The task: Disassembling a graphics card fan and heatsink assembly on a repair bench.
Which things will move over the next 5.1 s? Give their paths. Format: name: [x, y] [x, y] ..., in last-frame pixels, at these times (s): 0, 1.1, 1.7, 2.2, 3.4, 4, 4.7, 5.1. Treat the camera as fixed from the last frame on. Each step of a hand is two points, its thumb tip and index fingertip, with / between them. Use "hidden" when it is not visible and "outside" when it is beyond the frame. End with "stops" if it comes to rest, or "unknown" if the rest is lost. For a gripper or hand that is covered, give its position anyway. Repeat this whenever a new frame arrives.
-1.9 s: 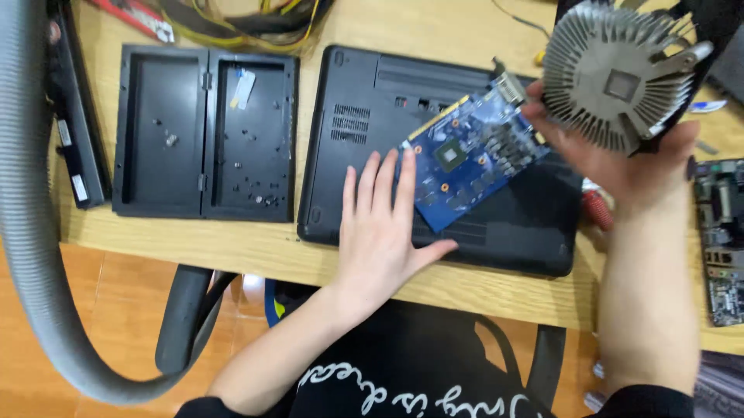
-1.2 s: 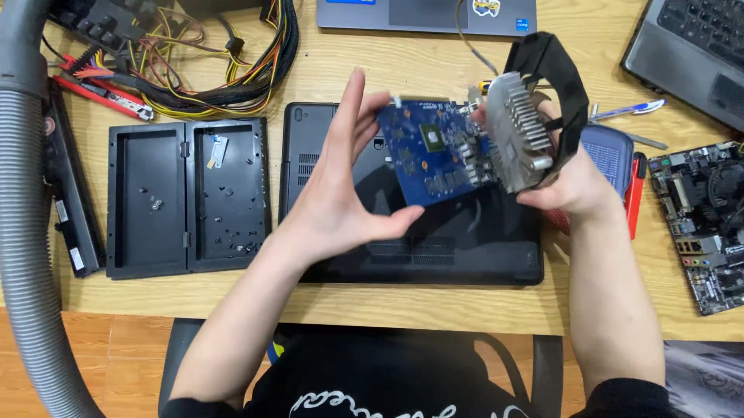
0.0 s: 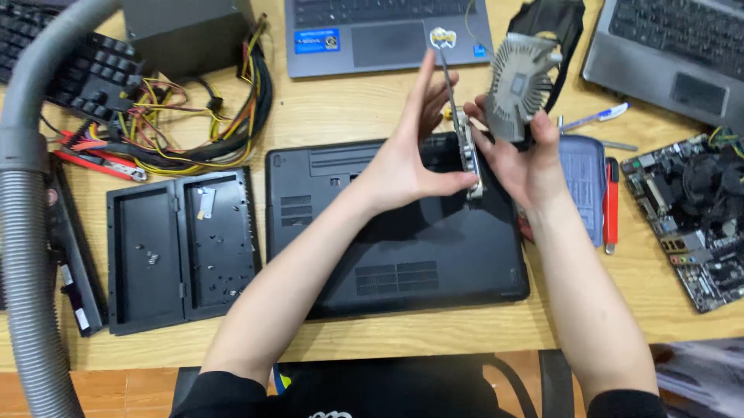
blue graphics card board: [460, 130] [380, 251] [380, 255] [384, 256] [373, 244] [385, 280] [377, 283] [377, 284]
black fan and heatsink assembly: [529, 75] [438, 207] [422, 207] [415, 213] [516, 204] [431, 273] [415, 255] [422, 247]
left hand: [473, 181]/[420, 54] [346, 264]/[398, 201] [369, 281]/[382, 198] [371, 301]/[390, 205] [322, 208]/[399, 214] [375, 225]/[415, 239] [370, 218]/[427, 239] [365, 236]/[414, 241]
right hand: [545, 116]/[490, 94] [459, 271]/[440, 190] [432, 268]/[436, 192] [409, 279]/[437, 191] [538, 262]/[492, 174] [472, 273]/[376, 254] [460, 240]/[366, 236] [456, 227]/[376, 215]

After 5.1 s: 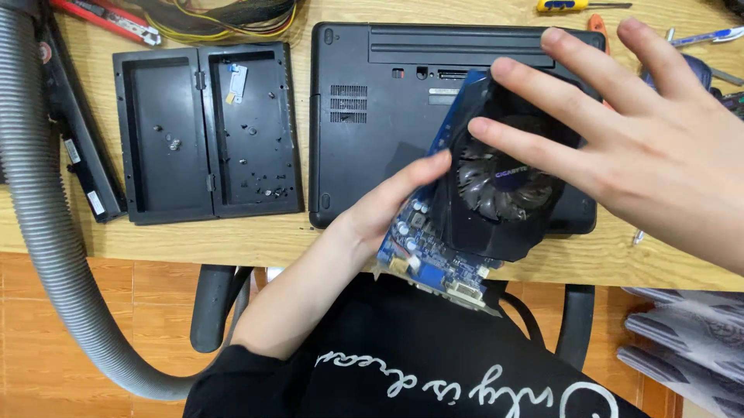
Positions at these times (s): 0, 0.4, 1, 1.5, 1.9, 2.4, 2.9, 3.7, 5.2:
blue graphics card board: [439, 209] [427, 211] [433, 205] [428, 208] [425, 202] [407, 160] [273, 113] [249, 137] [234, 143]
black fan and heatsink assembly: [507, 172] [454, 138] [442, 121] [438, 123] [437, 120] [449, 110] [604, 156] [523, 144] [494, 134]
left hand: [439, 148]/[490, 162] [444, 186]/[460, 161] [425, 166]/[440, 142] [409, 151]/[434, 142] [411, 153]/[430, 135] [433, 166]/[448, 141] [210, 71]/[258, 64] [196, 98]/[175, 94] [467, 146]/[506, 91]
right hand: [578, 153]/[477, 121] [551, 230]/[543, 174] [461, 250]/[467, 231] [477, 236]/[485, 222] [498, 205]/[529, 164] [437, 191]/[509, 75] [584, 208]/[677, 122] [498, 215]/[574, 117] [601, 241]/[604, 229]

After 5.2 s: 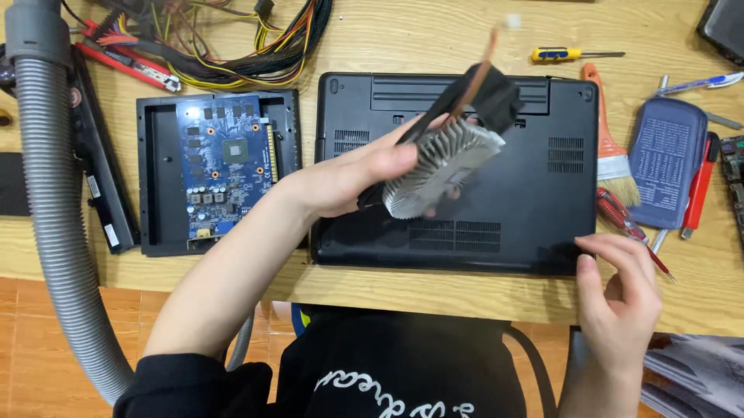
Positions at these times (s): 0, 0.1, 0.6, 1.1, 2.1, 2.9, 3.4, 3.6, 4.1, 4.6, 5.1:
blue graphics card board: [227, 166] [227, 166] [227, 166] [227, 166] [244, 128] [306, 137] [412, 158] [448, 172] [420, 168] stops
black fan and heatsink assembly: [448, 149] [443, 143] [468, 194] [438, 186] [438, 186] [433, 187] [634, 118] [591, 136] [590, 132] [468, 212] [522, 168]
left hand: [408, 157]/[464, 110] [414, 190]/[449, 108] [454, 248]/[495, 144] [364, 182]/[335, 97] [280, 155]/[190, 73] [324, 200]/[338, 87] [398, 221]/[472, 127] [427, 224]/[508, 135] [555, 214]/[566, 131] [449, 183]/[490, 126] [331, 98]/[346, 75]
right hand: [580, 259]/[582, 247] [584, 262]/[585, 250] [618, 242]/[615, 229] [633, 248]/[631, 239] [626, 247]/[621, 236] [412, 234]/[410, 136] outside/[588, 68] [677, 121]/[572, 76] [620, 163]/[600, 72] [487, 266]/[522, 150] [512, 227]/[583, 96]

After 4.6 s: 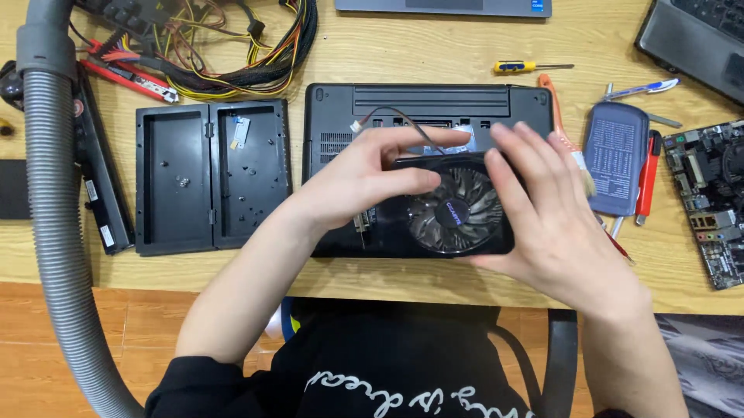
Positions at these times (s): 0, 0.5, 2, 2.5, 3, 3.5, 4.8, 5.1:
blue graphics card board: [370, 223] [370, 223] [418, 176] [429, 180] [422, 191] [433, 142] [411, 79] [411, 79]
black fan and heatsink assembly: [451, 209] [496, 173] [513, 172] [575, 188] [532, 207] [548, 204] [468, 185] [467, 188]
closed black laptop: [430, 170] [430, 170] [430, 170] [430, 170] [430, 170] [430, 170] [430, 170] [447, 169]
left hand: [433, 182]/[465, 134] [331, 113]/[343, 96] [397, 250]/[382, 139] [381, 249]/[373, 135] [359, 184]/[328, 155] [356, 142]/[339, 101] [407, 73]/[399, 56] [408, 112]/[398, 92]
right hand: [472, 261]/[491, 150] [493, 227]/[538, 109] [504, 222]/[570, 117] [541, 240]/[643, 147] [507, 257]/[591, 165] [518, 257]/[614, 169] [471, 236]/[499, 144] [472, 236]/[498, 145]

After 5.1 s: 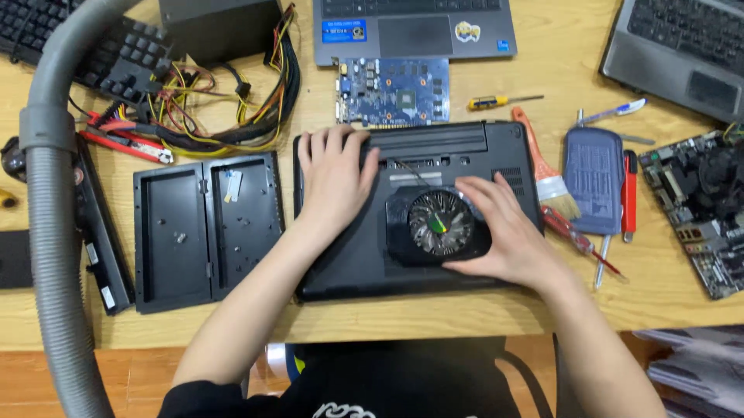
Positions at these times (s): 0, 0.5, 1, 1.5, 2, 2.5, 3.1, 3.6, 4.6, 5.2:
black fan and heatsink assembly: [438, 224] [432, 246] [432, 260] [432, 267] [429, 268] [426, 269] [425, 261] [430, 277] [431, 281] [434, 273]
closed black laptop: [416, 209] [414, 228] [406, 255] stops
red-handled screwdriver: [578, 239] [578, 239] [578, 239] [591, 240] [458, 199] [439, 204] [433, 205] [389, 193] [414, 206] [418, 194]
left hand: [378, 157]/[367, 140] [381, 177]/[357, 147] [424, 318]/[416, 232] [422, 313]/[420, 257] [419, 319]/[421, 255] [419, 320]/[420, 256] [434, 272]/[434, 214] [457, 273]/[460, 247] [458, 274]/[439, 253] [433, 298]/[437, 241]
right hand: [448, 268]/[460, 184] [443, 290]/[456, 200] [496, 277]/[513, 210] [647, 250]/[618, 237] [500, 231]/[527, 193] [485, 239]/[523, 202] [490, 250]/[476, 211] [457, 255]/[452, 190] [456, 260]/[461, 211] [467, 252]/[473, 198]

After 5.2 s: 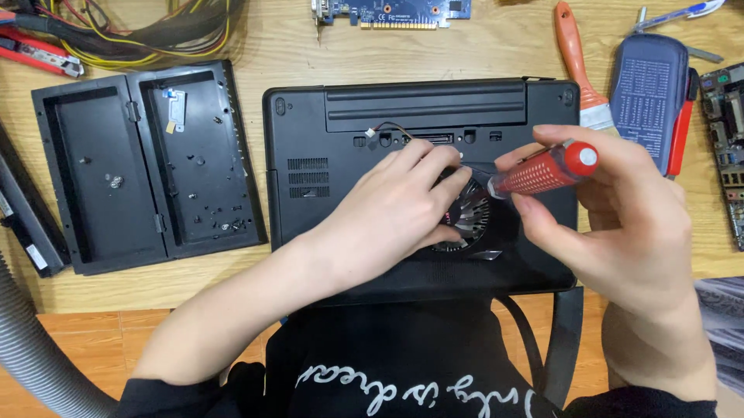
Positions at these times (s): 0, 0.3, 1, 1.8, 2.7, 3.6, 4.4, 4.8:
red-handled screwdriver: [532, 174] [541, 172] [536, 170] [514, 188] [526, 191] [480, 231] [483, 205] [497, 193]
left hand: [451, 242]/[464, 172] [450, 242]/[463, 174] [452, 247]/[470, 179] [481, 218]/[475, 191] [417, 219]/[422, 196] [418, 218]/[427, 191] [437, 217]/[457, 190] [444, 228]/[443, 196]
right hand: [516, 202]/[548, 127] [521, 203]/[552, 124] [517, 199]/[550, 123] [511, 219]/[538, 161] [488, 208]/[509, 166] [444, 229]/[476, 188] [466, 226]/[454, 176] [468, 212]/[537, 123]

